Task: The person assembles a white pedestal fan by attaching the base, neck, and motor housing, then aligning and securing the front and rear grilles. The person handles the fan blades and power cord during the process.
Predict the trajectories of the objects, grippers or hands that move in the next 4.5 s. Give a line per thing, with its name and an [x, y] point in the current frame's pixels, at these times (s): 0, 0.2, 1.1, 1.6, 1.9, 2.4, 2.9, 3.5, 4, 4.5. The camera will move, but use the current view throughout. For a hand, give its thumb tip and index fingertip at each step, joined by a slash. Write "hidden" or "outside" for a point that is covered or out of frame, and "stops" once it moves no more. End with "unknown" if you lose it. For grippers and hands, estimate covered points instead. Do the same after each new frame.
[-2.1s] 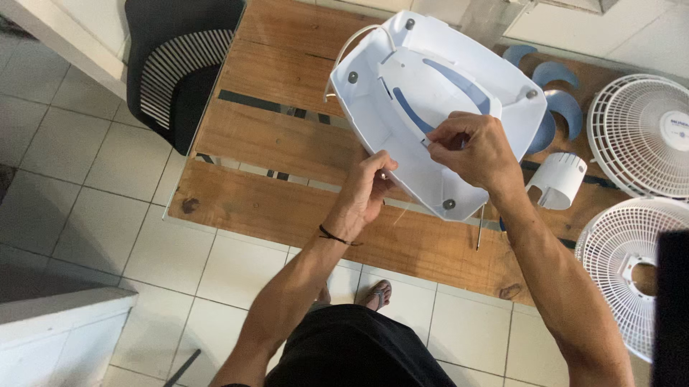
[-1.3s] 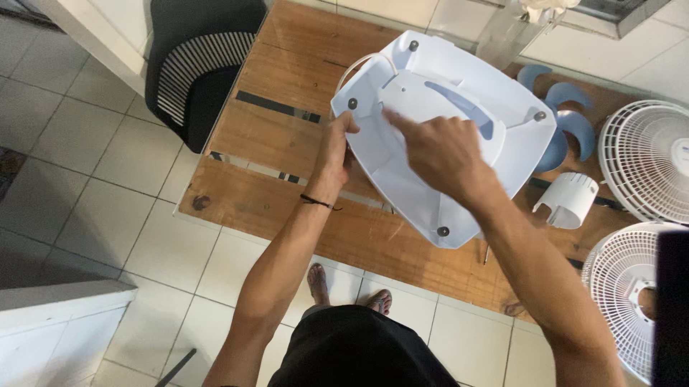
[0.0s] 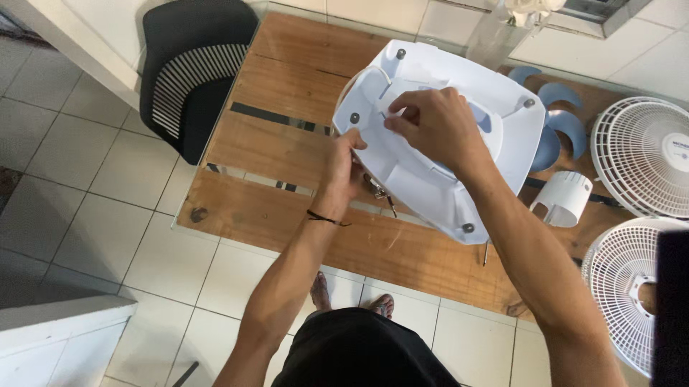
white plastic fan base: [439, 138] [438, 137] [438, 131] [439, 132] [438, 134] [436, 131] [437, 138] [414, 159] [412, 180] [424, 180]
white fan neck with motor and cord: [379, 185] [377, 185] [378, 183] [378, 183] [383, 190] [381, 192] [377, 192] [338, 163] [344, 163] [356, 163]
left hand: [364, 138]/[365, 127] [364, 146]/[364, 127] [352, 135]/[362, 123] [361, 163]/[368, 132] [392, 149]/[376, 127] [409, 139]/[398, 122] [409, 138]/[402, 128] [396, 142]/[393, 138] [406, 165]/[397, 146] [407, 167]/[406, 137]
right hand: [392, 122]/[395, 113] [389, 123]/[401, 101] [389, 129]/[399, 80] [390, 127]/[399, 81] [388, 126]/[400, 81] [391, 113]/[411, 70] [397, 113]/[420, 76] [410, 155]/[420, 132] [419, 174]/[421, 164] [435, 157]/[431, 161]

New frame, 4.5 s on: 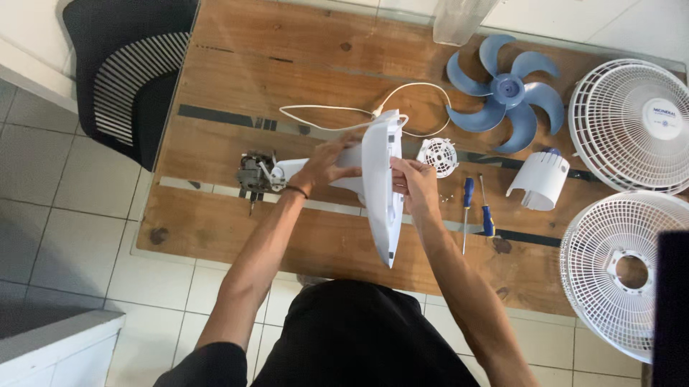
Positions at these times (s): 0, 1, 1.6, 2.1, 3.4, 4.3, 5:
white plastic fan base: [383, 185] [383, 186] [384, 178] [388, 171] [395, 177] [396, 175] [397, 170]
left hand: [364, 174]/[362, 138] [371, 165]/[364, 139] [368, 158]/[363, 136] [382, 203]/[364, 134] [388, 198]/[370, 138] stops
right hand: [392, 160]/[389, 163] [397, 157]/[393, 164] [411, 186]/[411, 181] [405, 195]/[397, 191] [405, 196]/[405, 191] [417, 200]/[413, 189] [401, 229]/[408, 207]

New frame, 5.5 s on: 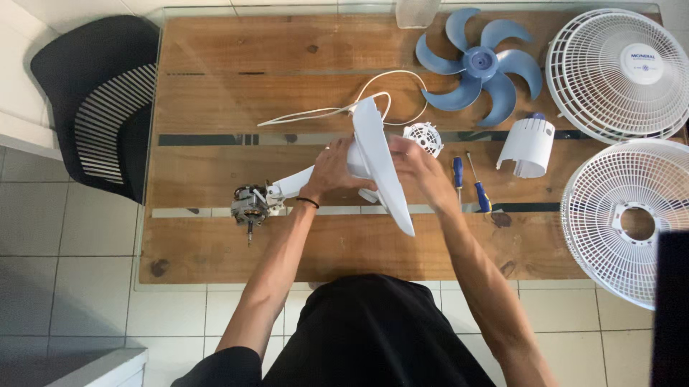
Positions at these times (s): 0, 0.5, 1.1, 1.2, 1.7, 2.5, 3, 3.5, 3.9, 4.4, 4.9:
white plastic fan base: [381, 164] [385, 169] [373, 162] [365, 156] [359, 160] [369, 147] [373, 166] [387, 179] [390, 184] stops
white fan neck with motor and cord: [305, 182] [306, 184] [302, 189] [300, 188] [279, 201] [287, 162] [296, 173] [312, 179] stops
left hand: [375, 190]/[353, 132] [374, 181]/[355, 137] [362, 182]/[354, 130] [353, 185]/[356, 137] [330, 177]/[319, 143] [350, 179]/[335, 147] [357, 199]/[350, 172] [302, 222]/[310, 214] [374, 159]/[385, 141] [370, 167]/[384, 147] [368, 172]/[381, 147]
right hand: [409, 148]/[394, 138] [365, 159]/[363, 146] [362, 187]/[364, 175] [360, 199]/[360, 187] [384, 192]/[380, 172] [373, 167]/[368, 144] [372, 166]/[370, 163] [390, 181]/[388, 178] [393, 188]/[390, 185] [394, 168]/[392, 165] [391, 169]/[395, 170]

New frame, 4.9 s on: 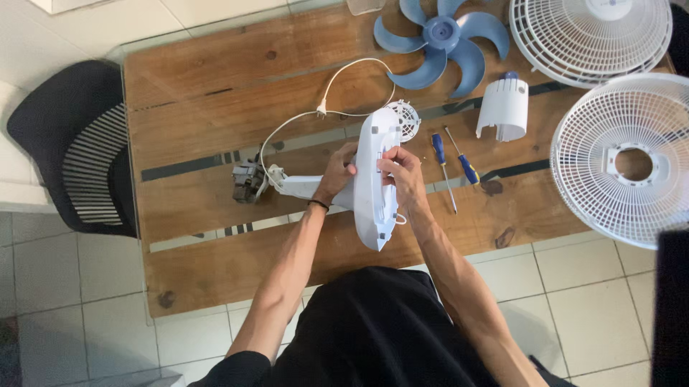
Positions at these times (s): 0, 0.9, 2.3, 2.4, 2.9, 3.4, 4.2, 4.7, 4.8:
white plastic fan base: [378, 178] [382, 179] [385, 173] [382, 170] [383, 164] [383, 168] [376, 158] stops
left hand: [356, 170]/[367, 141] [361, 164]/[367, 143] [351, 148]/[359, 147] [347, 166]/[349, 167] [369, 204]/[365, 145] [361, 197]/[357, 161] [361, 199]/[349, 158] [349, 200]/[352, 157] [353, 198]/[352, 149]
right hand: [379, 162]/[384, 162] [385, 164]/[384, 161] [401, 164]/[398, 159] [404, 179]/[401, 172] [390, 203]/[398, 170] [384, 206]/[404, 152] [369, 198]/[396, 150] [374, 196]/[392, 172] [374, 194]/[392, 172]

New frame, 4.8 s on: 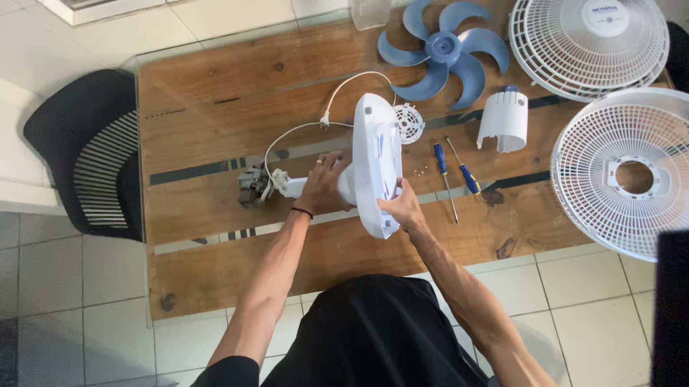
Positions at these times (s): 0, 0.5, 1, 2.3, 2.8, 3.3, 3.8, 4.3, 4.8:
white plastic fan base: [378, 164] [376, 170] [374, 158] [376, 173] [374, 166] [375, 187] [374, 185] [373, 181] [367, 164]
left hand: [352, 206]/[351, 158] [349, 204]/[349, 165] [358, 198]/[348, 156] [344, 206]/[347, 170] [354, 207]/[350, 156] [355, 209]/[349, 174] [347, 203]/[342, 175] [351, 206]/[342, 173] [354, 193]/[337, 160]
right hand: [373, 202]/[391, 180] [376, 212]/[387, 184] [398, 186]/[409, 152] [370, 191]/[385, 192] [389, 172]/[388, 163] [389, 179]/[380, 182] [385, 183]/[386, 180] [395, 173]/[393, 168] [367, 210]/[387, 163]

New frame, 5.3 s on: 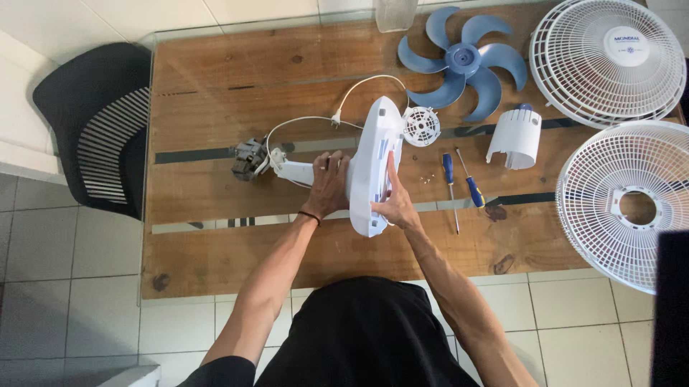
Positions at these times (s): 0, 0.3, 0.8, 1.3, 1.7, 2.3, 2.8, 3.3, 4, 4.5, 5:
white plastic fan base: [376, 164] [378, 162] [375, 163] [370, 184] [369, 179] [369, 170] [372, 115] [368, 113] [367, 111] [418, 88] [490, 125]
white fan neck with motor and cord: [303, 172] [304, 173] [302, 172] [298, 179] [298, 172] [296, 170] [295, 154] [296, 155] [293, 148] [306, 146] [298, 135]
left hand: [362, 198]/[350, 159] [365, 200]/[348, 158] [359, 187]/[345, 154] [343, 183]/[346, 162] [350, 202]/[344, 164] [347, 195]/[339, 162] [350, 161]/[340, 121] [357, 161]/[338, 118] [348, 165]/[327, 116] [341, 175]/[321, 128] [331, 146]/[308, 108]
right hand: [365, 205]/[394, 153] [364, 208]/[393, 149] [398, 167]/[402, 158] [383, 157]/[378, 141] [387, 151]/[378, 137] [383, 178]/[381, 151] [363, 191]/[372, 185] [367, 191]/[375, 185] [378, 191]/[390, 181] [409, 161]/[426, 140] [474, 197]/[481, 196]

